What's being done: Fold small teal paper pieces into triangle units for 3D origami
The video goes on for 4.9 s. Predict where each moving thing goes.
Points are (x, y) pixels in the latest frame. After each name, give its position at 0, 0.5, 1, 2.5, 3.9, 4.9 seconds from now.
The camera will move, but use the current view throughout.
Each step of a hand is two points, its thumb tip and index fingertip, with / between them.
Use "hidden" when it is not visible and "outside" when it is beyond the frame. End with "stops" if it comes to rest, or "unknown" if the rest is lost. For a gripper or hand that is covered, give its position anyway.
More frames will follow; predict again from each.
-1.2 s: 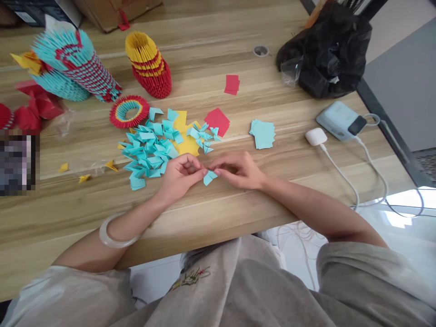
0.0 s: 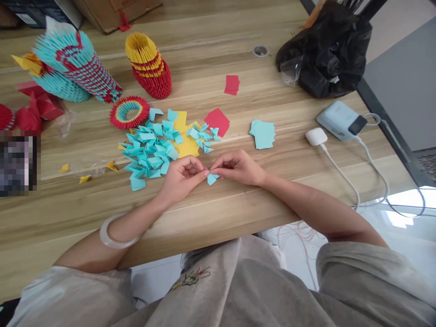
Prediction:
left hand: (215, 173)/(202, 172) (213, 172)/(200, 171) (213, 173)/(202, 172) (212, 174)/(201, 175) (210, 178)/(207, 180) (211, 179)/(210, 183)

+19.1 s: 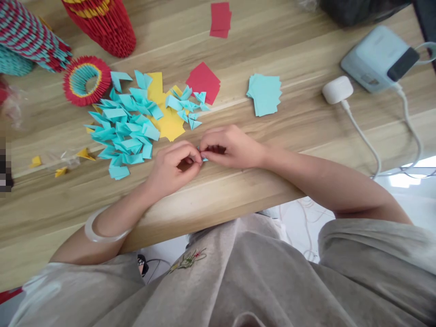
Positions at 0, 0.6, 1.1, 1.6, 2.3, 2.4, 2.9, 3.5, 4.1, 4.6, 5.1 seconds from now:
small folded teal paper piece: (204, 160) (204, 159) (205, 157) (206, 155) (206, 155) (206, 154) (204, 151) (204, 154) (199, 148) stops
left hand: (199, 161)/(200, 163) (200, 160)/(200, 164) (199, 161)/(200, 164) (199, 161)/(201, 165) (200, 160)/(200, 165) (198, 159)/(199, 164) (198, 159)/(198, 162) (200, 158)/(202, 160) (197, 155)/(199, 153) stops
right hand: (202, 156)/(204, 158) (203, 154)/(205, 158) (200, 151)/(203, 155) (200, 146)/(203, 152) (203, 149)/(199, 151) (203, 145)/(196, 146) (202, 148)/(197, 144) (202, 148)/(198, 149) stops

